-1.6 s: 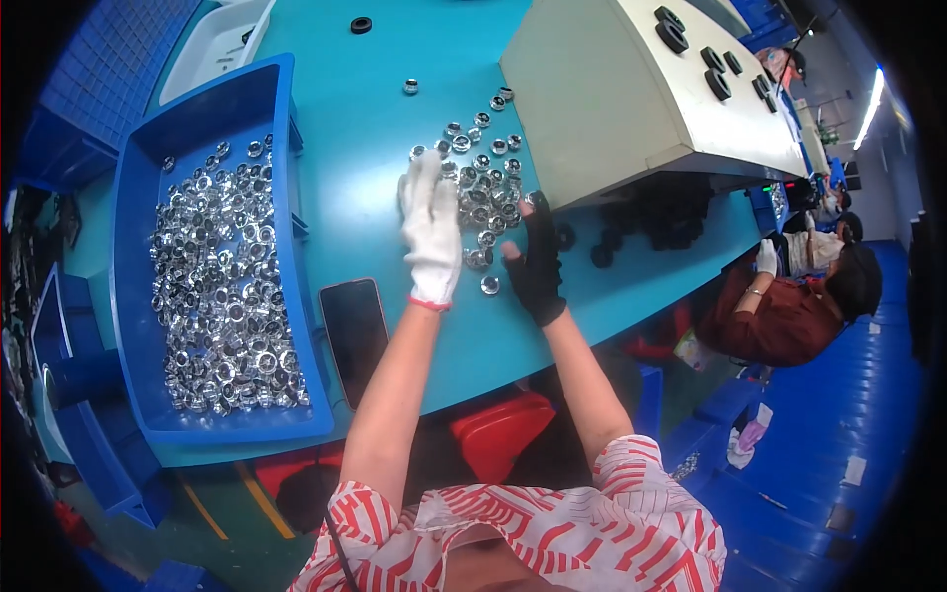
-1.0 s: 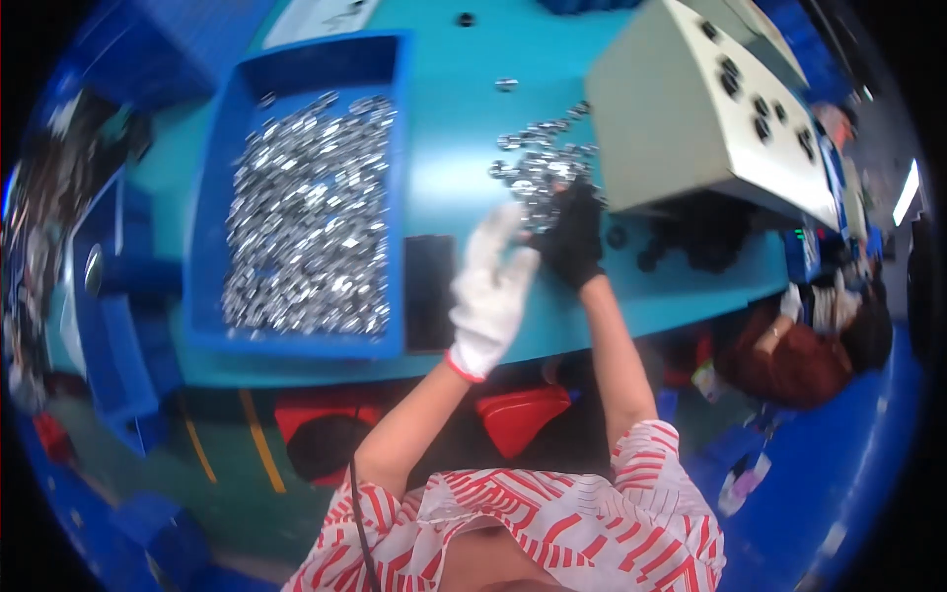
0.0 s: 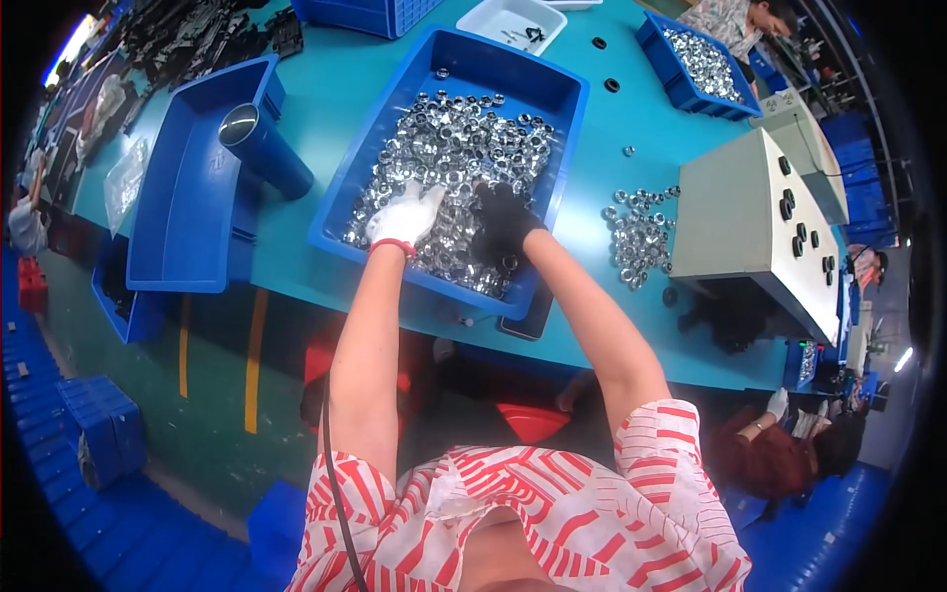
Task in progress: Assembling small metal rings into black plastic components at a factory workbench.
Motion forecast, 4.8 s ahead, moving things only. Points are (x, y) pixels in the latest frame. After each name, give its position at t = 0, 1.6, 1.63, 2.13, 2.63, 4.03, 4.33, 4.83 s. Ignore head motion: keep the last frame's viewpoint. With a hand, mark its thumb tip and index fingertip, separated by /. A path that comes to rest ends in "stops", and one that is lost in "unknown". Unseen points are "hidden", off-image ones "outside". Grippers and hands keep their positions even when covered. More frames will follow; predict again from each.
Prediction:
handful of chrome rings: (453, 225) (450, 201) (453, 200) (495, 164) (636, 233) (636, 255) hidden hidden
left hand: (441, 191)/(414, 187) (425, 163)/(442, 174) (429, 163)/(444, 170) (476, 138)/(478, 133) (643, 207)/(636, 206) (629, 266)/(633, 248) (632, 276)/(632, 247) (632, 282)/(632, 248)
right hand: (477, 255)/(480, 181) (459, 171)/(458, 170) (459, 170)/(460, 168) (489, 149)/(496, 142) (643, 218)/(644, 210) (651, 251)/(659, 238) (631, 220)/(635, 209) (612, 162)/(618, 166)

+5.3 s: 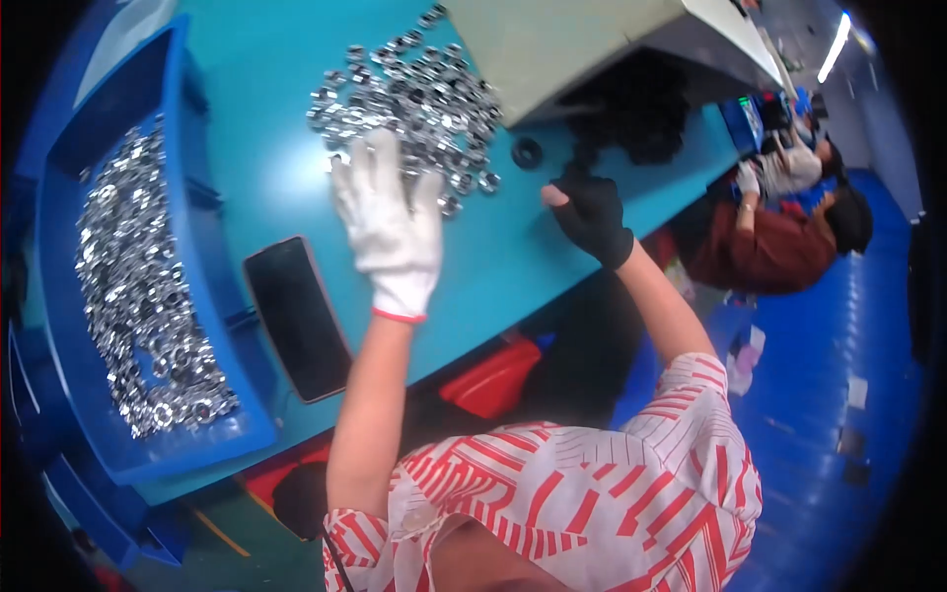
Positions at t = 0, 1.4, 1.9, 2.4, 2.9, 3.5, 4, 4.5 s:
left hand: (439, 178)/(398, 138) (455, 174)/(423, 131) (441, 178)/(424, 157) (392, 182)/(387, 184) (389, 197)/(395, 207) (388, 205)/(395, 218) (407, 209)/(408, 224) (418, 217)/(419, 230)
right hand: (551, 185)/(555, 189) (559, 202)/(562, 185) (560, 183)/(560, 163) (544, 179)/(546, 165) (582, 169)/(577, 160) (570, 171)/(567, 159) (567, 173)/(560, 161) (571, 183)/(566, 168)

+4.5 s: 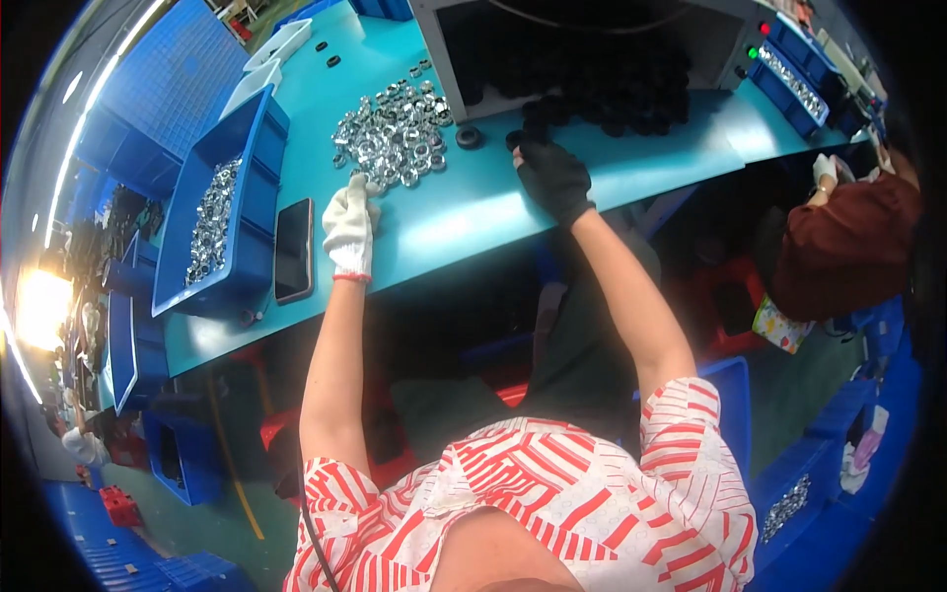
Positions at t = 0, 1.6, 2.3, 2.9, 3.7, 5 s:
black plastic tire: (469, 138) (426, 172) (382, 171) (397, 180) (411, 218) (412, 218)
black plastic tire: (516, 141) (428, 194) (444, 188) (457, 183) (436, 216) hidden
chrome ring: hidden hidden (444, 173) (456, 169) (425, 202) (421, 217)
left hand: (366, 175)/(382, 194) (401, 167)/(423, 164) (369, 167)/(383, 158) (378, 181)/(395, 168) (392, 214)/(404, 199) (411, 221)/(408, 202)
right hand: (526, 156)/(521, 145) (439, 154)/(428, 166) (448, 176)/(449, 160) (456, 168)/(452, 164) (432, 195)/(426, 196) (429, 218)/(428, 212)

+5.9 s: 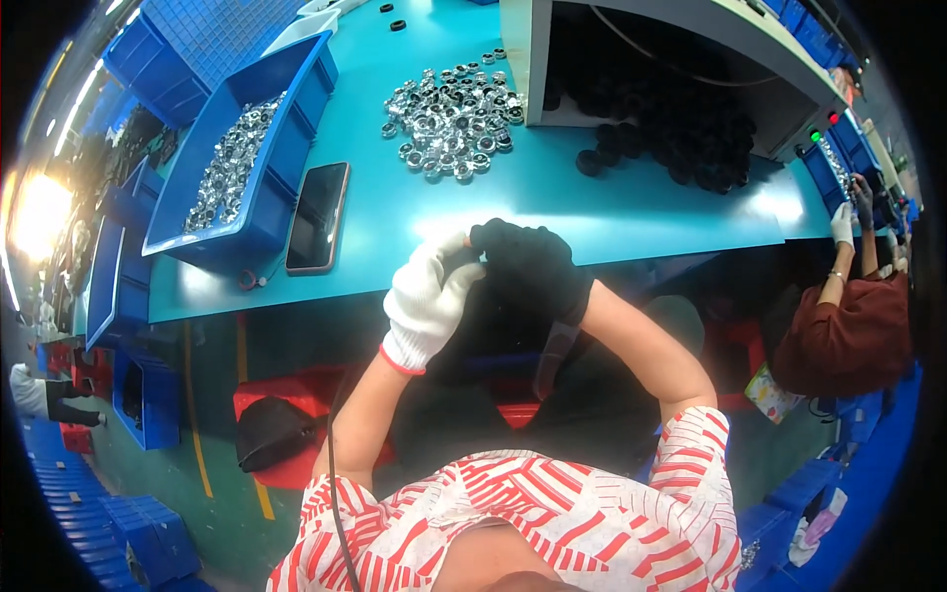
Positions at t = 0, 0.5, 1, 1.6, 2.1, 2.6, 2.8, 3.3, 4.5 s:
black plastic tire: (469, 258) (477, 338) (489, 398) (492, 385) (491, 381) (492, 378) (490, 385) (491, 380) (481, 388)
chrome ring: (479, 294) (482, 338) (490, 362) (496, 383) (494, 380) (492, 378) (491, 385) (493, 379) (480, 388)
left hand: (468, 266)/(467, 237) (490, 346)/(483, 323) (501, 402)/(494, 383) (497, 390)/(497, 381) (500, 384)/(499, 375) (495, 385)/(496, 376) (497, 388)/(487, 371) (491, 384)/(490, 374) (490, 397)/(489, 386)
right hand: (487, 258)/(481, 236) (495, 359)/(490, 325) (506, 408)/(503, 388) (504, 401)/(496, 369) (498, 393)/(496, 371) (499, 393)/(496, 365) (497, 397)/(494, 375) (491, 394)/(495, 368) (491, 407)/(485, 379)

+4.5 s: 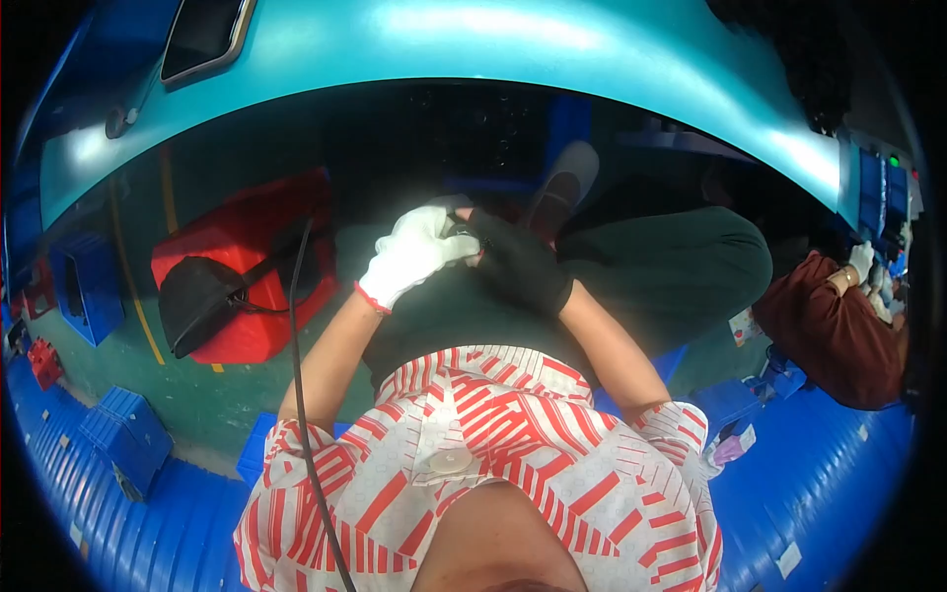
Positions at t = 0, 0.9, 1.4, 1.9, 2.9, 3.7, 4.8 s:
black plastic tire: (462, 231) (466, 235) (465, 234) (469, 230) (481, 229) (482, 229) hidden
chrome ring: (460, 231) (466, 235) (467, 232) (469, 228) (482, 229) (485, 229) hidden
left hand: (475, 246)/(472, 228) (475, 247)/(470, 222) (477, 239)/(468, 206) (471, 235)/(462, 215) (461, 224)/(469, 209) (473, 230)/(474, 208) (466, 219)/(461, 194)
right hand: (473, 260)/(469, 221) (473, 260)/(476, 225) (475, 255)/(473, 221) (472, 257)/(475, 214) (476, 248)/(477, 213) (498, 211)/(494, 246) (605, 200)/(567, 203)

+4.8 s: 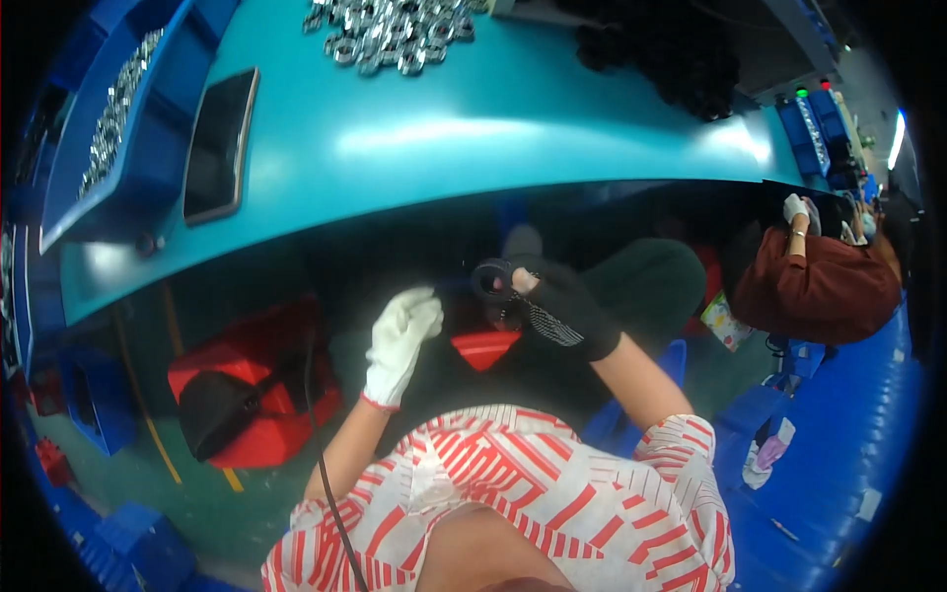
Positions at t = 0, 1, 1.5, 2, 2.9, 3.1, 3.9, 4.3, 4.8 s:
black plastic tire: (493, 280) (458, 321) (457, 324) (445, 313) (442, 311) (433, 302) (443, 313) (441, 327) (438, 327)
chrome ring: hidden hidden hidden (423, 60) (456, 98) (439, 170) (447, 317) (444, 328) hidden
chrome ring: hidden hidden hidden (444, 54) (472, 63) (465, 62) (465, 62) (465, 62) hidden
left hand: (433, 311)/(427, 292) (445, 329)/(447, 304) (445, 323)/(448, 302) (434, 312)/(439, 296) (433, 309)/(436, 294) (425, 304)/(426, 285) (426, 314)/(437, 297) (451, 333)/(429, 292) (447, 329)/(435, 302)
right hand: (520, 263)/(496, 274) (463, 342)/(467, 294) (470, 343)/(461, 296) (448, 84)/(441, 62) (467, 100)/(472, 81) (455, 188)/(450, 159) (459, 327)/(452, 303) (457, 330)/(446, 302) (456, 328)/(448, 312)

